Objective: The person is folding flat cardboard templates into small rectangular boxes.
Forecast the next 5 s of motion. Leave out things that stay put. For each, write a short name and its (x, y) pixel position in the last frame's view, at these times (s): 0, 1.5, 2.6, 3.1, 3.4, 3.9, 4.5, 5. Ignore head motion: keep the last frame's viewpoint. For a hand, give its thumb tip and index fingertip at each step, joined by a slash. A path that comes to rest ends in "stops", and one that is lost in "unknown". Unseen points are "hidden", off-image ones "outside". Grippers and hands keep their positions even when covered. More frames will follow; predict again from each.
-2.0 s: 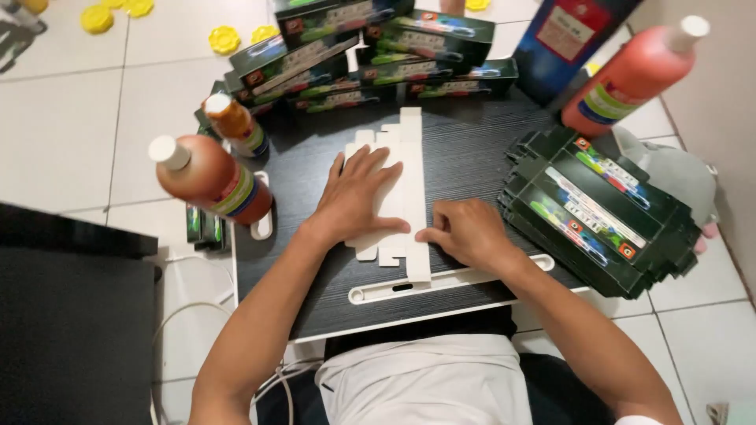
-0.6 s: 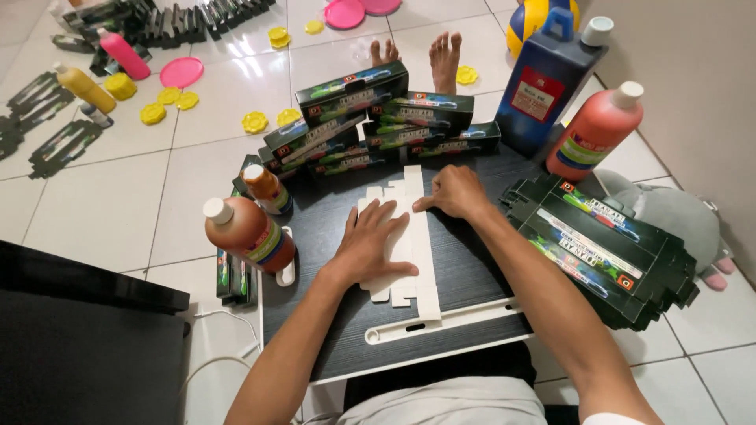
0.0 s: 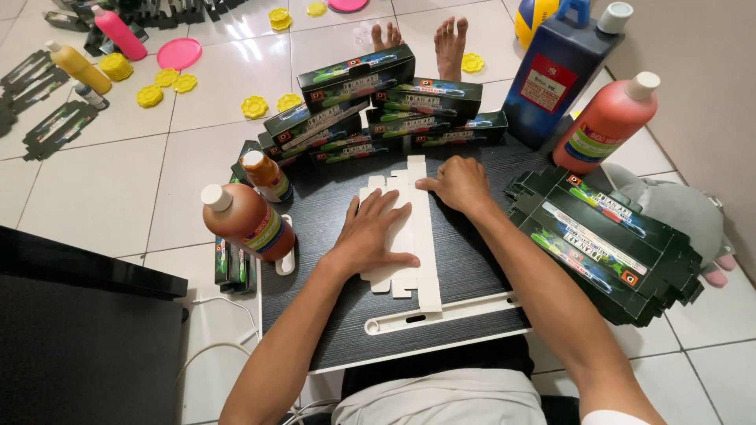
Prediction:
cardboard box template, printed dark green with white inside: (406, 234) (399, 235) (393, 231) (415, 229) (433, 219) (416, 239) (401, 254) (401, 251)
left hand: (420, 265)/(410, 207) (411, 244)/(385, 184) (366, 178)/(355, 163) (383, 195)/(382, 174) (406, 217)/(385, 212) (384, 220)/(374, 199) (390, 209)/(386, 210) (399, 229)/(389, 213)
right hand: (420, 187)/(444, 196) (425, 274)/(453, 272) (425, 286)/(414, 251) (436, 267)/(429, 237) (447, 262)/(449, 254) (448, 235)/(478, 196) (415, 226)/(421, 196) (404, 222)/(391, 204)

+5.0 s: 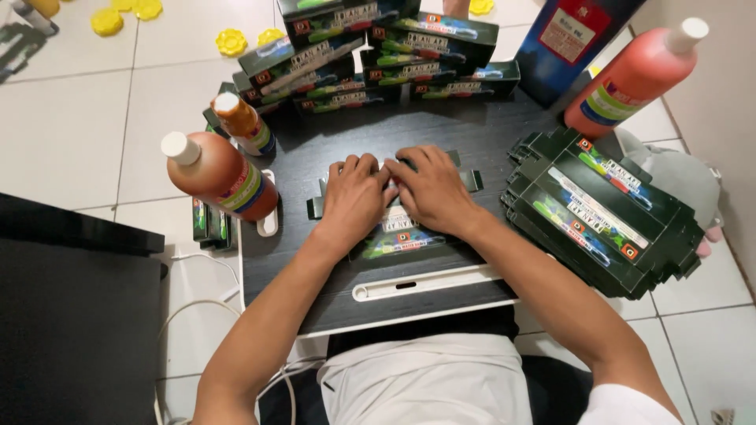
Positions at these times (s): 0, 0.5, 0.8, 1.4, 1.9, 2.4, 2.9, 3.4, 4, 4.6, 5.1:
cardboard box template, printed dark green with white inside: (397, 215) (395, 215) (396, 216) (404, 171) (415, 196) (426, 221) (436, 227) stops
left hand: (396, 191)/(386, 174) (394, 190)/(379, 179) (395, 182)/(382, 172) (373, 146)/(371, 147) (455, 229)/(447, 201) (382, 176)/(382, 155) (382, 178)/(387, 168) (383, 187)/(387, 183) (383, 182)/(384, 179) stops
right hand: (402, 184)/(388, 164) (401, 182)/(392, 164) (402, 183)/(402, 164) (431, 147)/(452, 107) (437, 165)/(443, 159) (439, 164)/(449, 128) (408, 189)/(409, 160) (404, 186)/(395, 174) stops

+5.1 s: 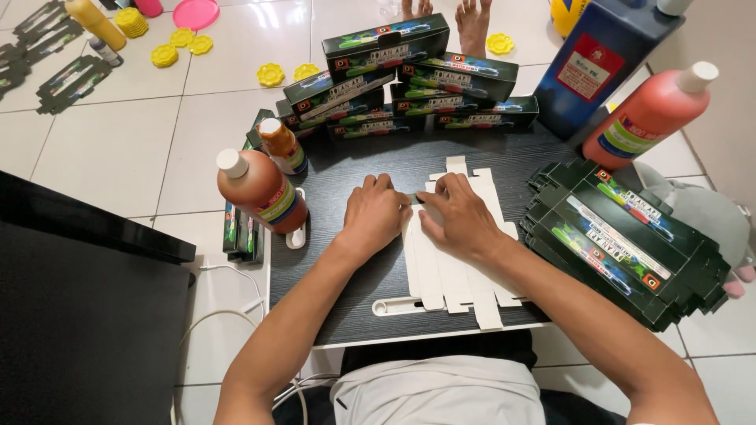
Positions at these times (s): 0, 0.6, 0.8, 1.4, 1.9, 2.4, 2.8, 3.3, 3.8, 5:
left hand: (404, 209)/(404, 204) (404, 211)/(402, 208) (408, 207)/(403, 208) (400, 189)/(400, 182) (413, 205)/(413, 178) (421, 213)/(421, 202) (418, 209)/(420, 201) (416, 210)/(418, 204) (416, 207)/(414, 205) (418, 202)/(413, 201)
right hand: (422, 211)/(423, 200) (422, 209)/(421, 198) (422, 209)/(425, 196) (431, 211)/(441, 182) (428, 212)/(438, 184) (425, 214)/(439, 183) (422, 215)/(426, 193) (424, 214)/(429, 189) stops

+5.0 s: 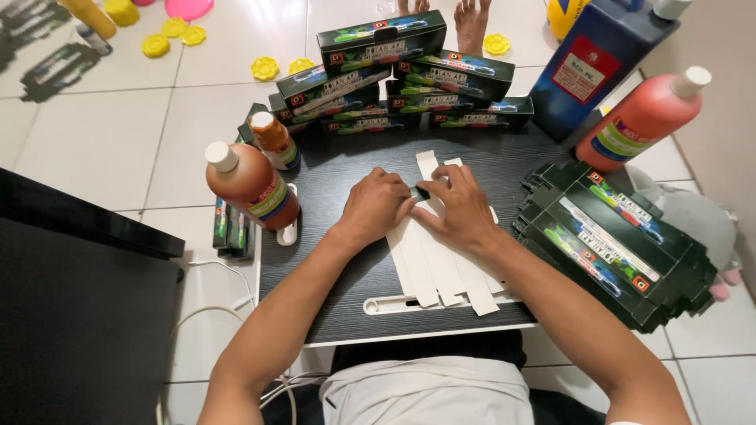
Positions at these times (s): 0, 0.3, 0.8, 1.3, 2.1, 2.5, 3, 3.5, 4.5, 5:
cardboard box template, printed dark green with white inside: (442, 240) (441, 234) (439, 233) (446, 234) (445, 240) (439, 228) (429, 238) (422, 241) (431, 238) (430, 235)
left hand: (410, 201)/(405, 200) (409, 200)/(403, 198) (412, 197)/(407, 195) (419, 197)/(411, 199) (425, 202)/(420, 184) (403, 174)/(406, 152) (407, 187)/(402, 170) (419, 202)/(417, 185) (411, 203)/(405, 205) (411, 201)/(413, 196)
right hand: (414, 206)/(421, 186) (414, 204)/(423, 183) (416, 201)/(422, 182) (421, 200)/(432, 181) (443, 202)/(449, 166) (439, 193)/(465, 151) (424, 206)/(440, 174) (419, 208)/(436, 178) (416, 214)/(426, 182) (416, 213)/(421, 182)

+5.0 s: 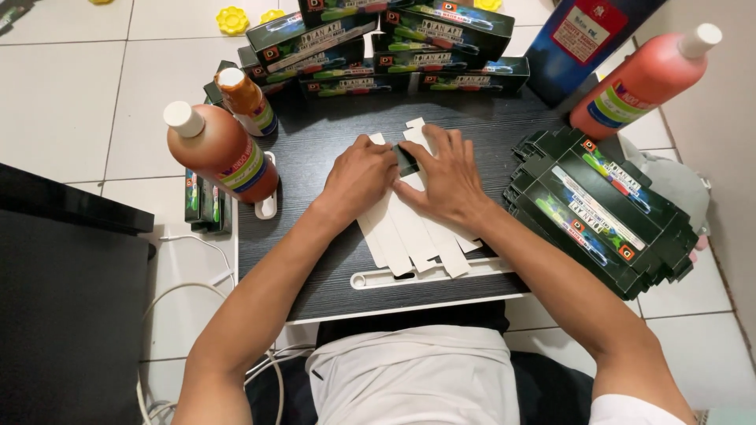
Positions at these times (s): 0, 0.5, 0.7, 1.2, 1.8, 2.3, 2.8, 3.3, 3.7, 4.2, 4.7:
cardboard box template, printed dark green with white inside: (412, 204) (410, 203) (410, 210) (414, 224) (414, 223) (415, 222) (421, 219) (421, 220) (420, 220) (419, 220) (413, 214)
left hand: (392, 169)/(394, 164) (394, 168)/(396, 155) (396, 171)/(398, 155) (386, 155)/(384, 140) (391, 160)/(383, 159) (386, 156)/(377, 151) (402, 161)/(407, 155) (403, 160)/(405, 158) (406, 154)/(405, 159) (401, 154)/(396, 156) (379, 143)/(380, 138)
right hand: (397, 182)/(401, 148) (398, 186)/(408, 142) (399, 190)/(412, 142) (397, 190)/(413, 162) (391, 179)/(395, 149) (387, 179)/(401, 144) (406, 168)/(416, 131) (417, 161)/(416, 152) (414, 155)/(413, 153) (412, 154)/(414, 133) (417, 164)/(430, 134)

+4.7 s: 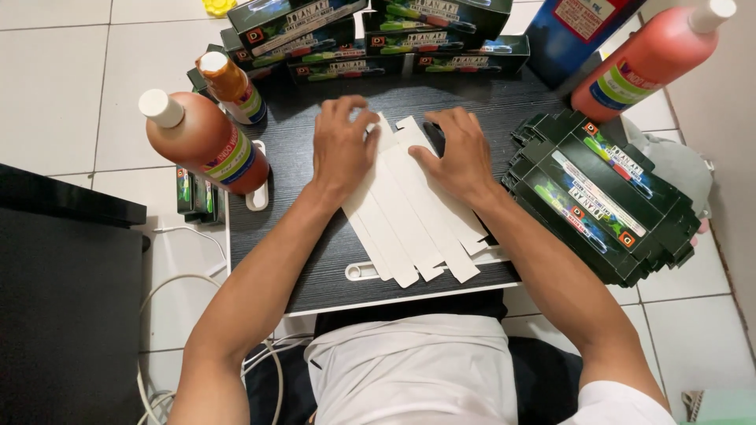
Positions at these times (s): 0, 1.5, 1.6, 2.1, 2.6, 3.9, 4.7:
cardboard box template, printed dark green with white inside: (411, 203) (398, 212) (402, 211) (402, 207) (402, 209) (403, 206) (398, 211)
left hand: (374, 129)/(375, 123) (395, 155)/(391, 137) (394, 152)/(390, 132) (397, 157)/(397, 148) (397, 155)/(394, 150) (396, 152)/(394, 146) (403, 132)/(397, 136)
right hand: (414, 150)/(428, 118) (414, 139)/(407, 135) (421, 145)/(410, 149) (423, 157)/(404, 143) (424, 150)/(420, 137) (410, 149)/(414, 138) (417, 146)/(417, 113)

